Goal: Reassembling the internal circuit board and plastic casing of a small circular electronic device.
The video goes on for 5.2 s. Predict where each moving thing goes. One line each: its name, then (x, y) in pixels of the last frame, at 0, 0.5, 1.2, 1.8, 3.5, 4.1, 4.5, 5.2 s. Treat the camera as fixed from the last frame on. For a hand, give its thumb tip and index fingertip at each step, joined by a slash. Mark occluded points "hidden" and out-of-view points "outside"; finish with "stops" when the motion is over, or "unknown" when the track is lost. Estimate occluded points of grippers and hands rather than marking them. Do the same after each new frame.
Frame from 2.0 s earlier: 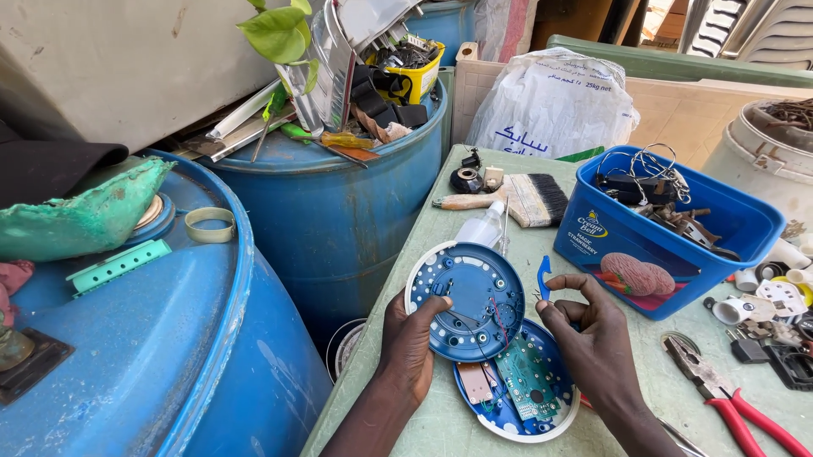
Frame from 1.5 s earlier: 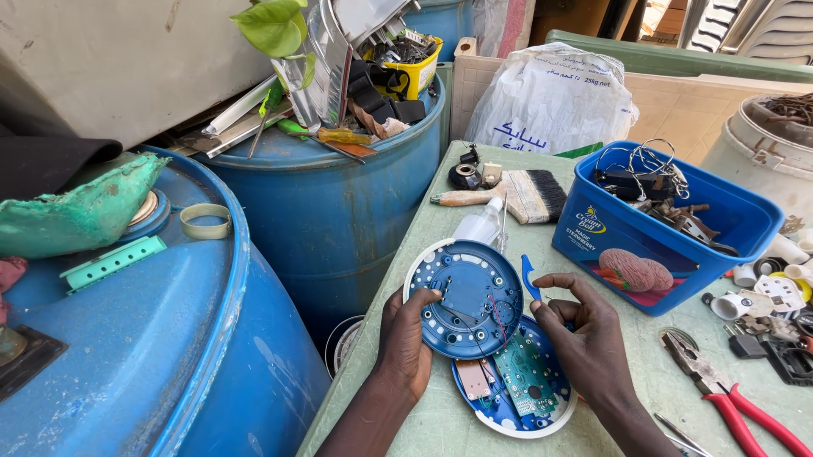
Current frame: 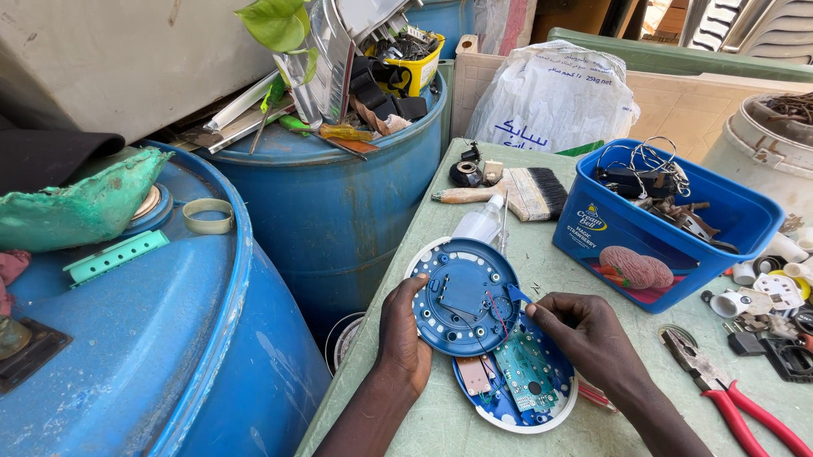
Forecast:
blue round casing half with battery compartment: (464, 297) (463, 297) (455, 298) (427, 369) outside outside stops
blue round casing half with green circuit board: (516, 373) (516, 373) (516, 373) (558, 435) (501, 360) stops
small curved blue plastic bracket: (518, 294) (563, 326) (559, 327) (582, 347) stops
left hand: (424, 275)/(434, 267) (421, 269)/(432, 262) (395, 275)/(416, 264) (361, 353)/(384, 334) outside (453, 357)/(432, 314) (446, 297)/(449, 289) (456, 315)/(457, 300)
right hand: (530, 306)/(519, 323) (569, 327)/(581, 350) (557, 350)/(570, 363) (576, 371)/(588, 393) (561, 340)/(559, 350) (613, 323)/(598, 336) (728, 154)/(744, 189) (624, 321)/(618, 316)

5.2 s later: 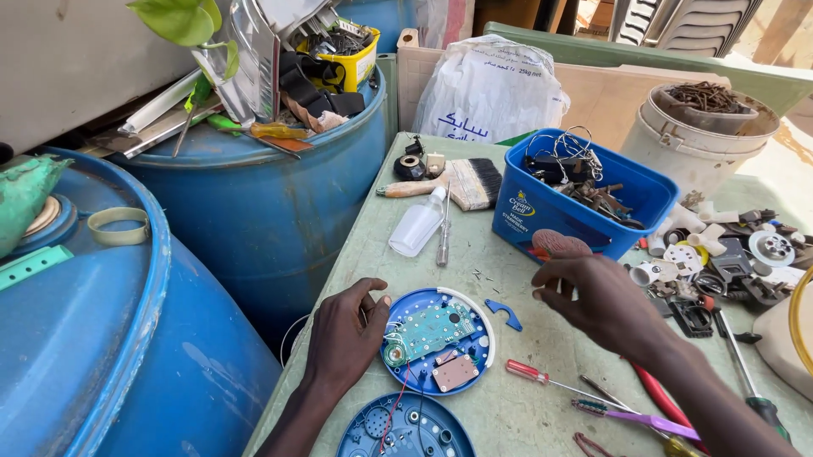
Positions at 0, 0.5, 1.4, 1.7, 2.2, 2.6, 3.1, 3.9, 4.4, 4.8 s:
blue round casing half with battery compartment: (406, 433) (406, 433) (406, 433) (406, 433) outside outside outside stops
blue round casing half with green circuit board: (437, 341) (437, 343) (423, 353) (437, 342) (429, 330) (420, 331) (414, 335) stops
small round green speaker with white wires: (395, 354) (395, 354) (395, 354) (395, 354) (395, 354) (395, 354) (391, 402) (419, 413) (412, 395) (417, 397)
left hand: (386, 301)/(389, 287) (381, 307)/(384, 315) (367, 328)/(362, 337) outside (371, 445)/(374, 416) (383, 436)/(384, 404) (384, 433)/(382, 404) (414, 396)/(415, 385) (414, 380)/(413, 376) (399, 386)/(411, 363)
right hand: (538, 293)/(534, 289) (479, 320)/(468, 313) (412, 342)/(400, 329) (473, 324)/(471, 307) (447, 281)/(425, 275) (429, 284)/(408, 273) (398, 399)/(401, 392) (420, 388)/(418, 395) (418, 395)/(416, 372) (422, 393)/(407, 364)

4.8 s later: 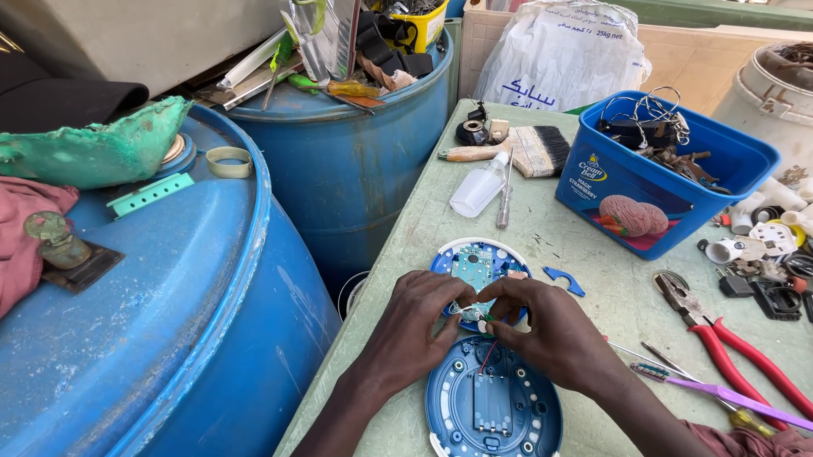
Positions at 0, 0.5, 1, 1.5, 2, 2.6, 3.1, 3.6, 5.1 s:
small round green speaker with white wires: (485, 325) (485, 325) (483, 320) (470, 341) (467, 347) (483, 313) (477, 325) (480, 346) (479, 349)
left hand: (464, 321)/(477, 300) (466, 290)/(478, 300) (468, 284)/(479, 283) (457, 278)/(467, 273) (464, 332)/(465, 329) (467, 316)/(471, 306) (468, 318)/(473, 314) (474, 338)/(475, 338) (471, 341)/(476, 346)
right hand: (485, 328)/(472, 302) (489, 315)/(485, 302) (478, 324)/(477, 295) (477, 312)/(479, 314) (475, 332)/(465, 328) (488, 322)/(492, 311) (491, 333)/(481, 325) (485, 343)/(481, 341) (479, 356)/(482, 350)

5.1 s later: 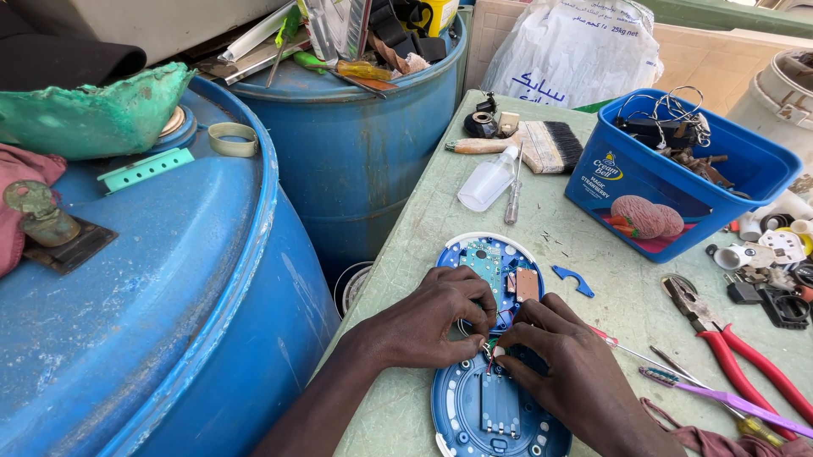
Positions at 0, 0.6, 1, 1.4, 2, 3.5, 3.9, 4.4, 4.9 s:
left hand: (486, 341)/(490, 346) (480, 344)/(486, 342) (485, 342)/(490, 337) (484, 341)/(491, 337) (486, 340)/(492, 339) (489, 363)/(496, 347) (490, 364)/(496, 346) (483, 323)/(491, 323) (474, 303)/(495, 300)
right hand: (493, 356)/(495, 351) (490, 356)/(496, 351) (493, 356)/(492, 347) (494, 359)/(487, 339) (492, 351)/(494, 351) (523, 372)/(497, 367) (528, 367)/(508, 359) (581, 295)/(577, 280) (586, 286)/(579, 282)

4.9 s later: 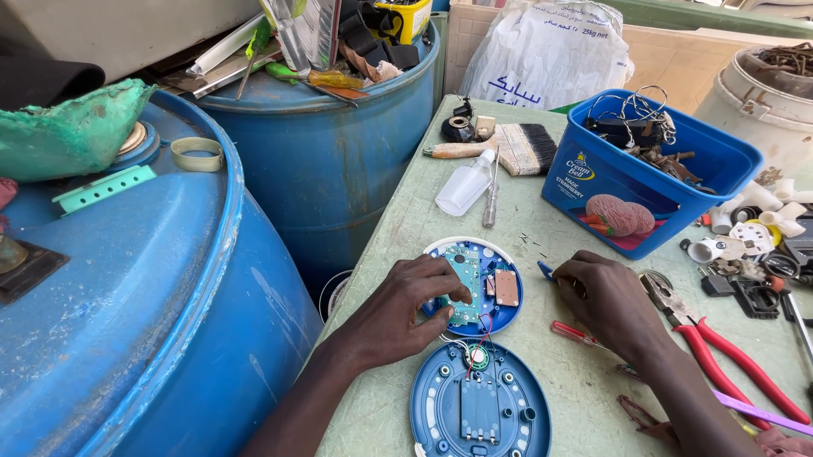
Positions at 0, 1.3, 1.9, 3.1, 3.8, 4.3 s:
small curved blue plastic bracket: (547, 272) (462, 326) (470, 331) (513, 338) (505, 339) (506, 340)
left hand: (448, 309)/(468, 305) (461, 312)/(456, 331) (476, 323)/(464, 336) (479, 315)/(476, 317) (465, 341)/(470, 338) (466, 338)/(477, 334)
right hand: (562, 286)/(556, 282) (525, 324)/(516, 321) (520, 337)/(505, 320) (535, 341)/(522, 339) (529, 342)/(513, 337) (525, 349)/(510, 346)

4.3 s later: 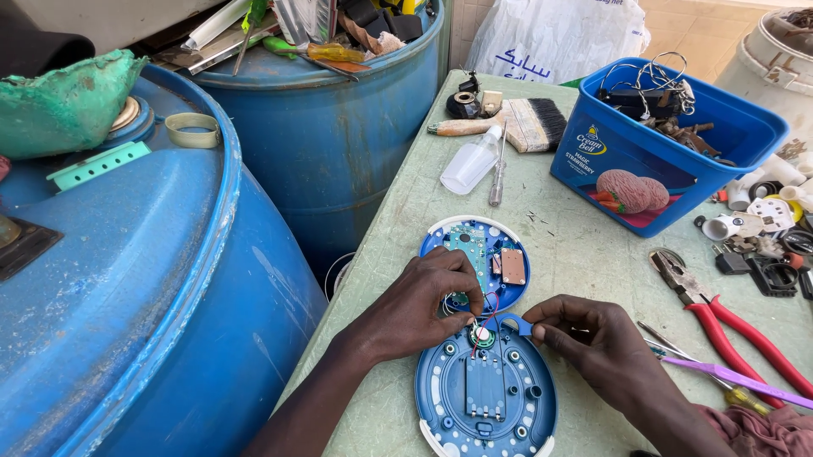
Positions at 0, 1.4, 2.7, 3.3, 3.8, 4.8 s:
small curved blue plastic bracket: (512, 322) (520, 320) (514, 307) (531, 336) (510, 333) (480, 340)
left hand: (470, 321)/(482, 316) (484, 319)/(494, 311) (496, 293)/(485, 309) (460, 319)/(467, 304) (466, 316)/(465, 319) (462, 331)/(470, 326)
right hand: (531, 331)/(516, 328) (541, 317)/(535, 327) (525, 325)/(518, 299) (551, 341)/(538, 335) (526, 340)/(515, 331) (495, 345)/(484, 330)

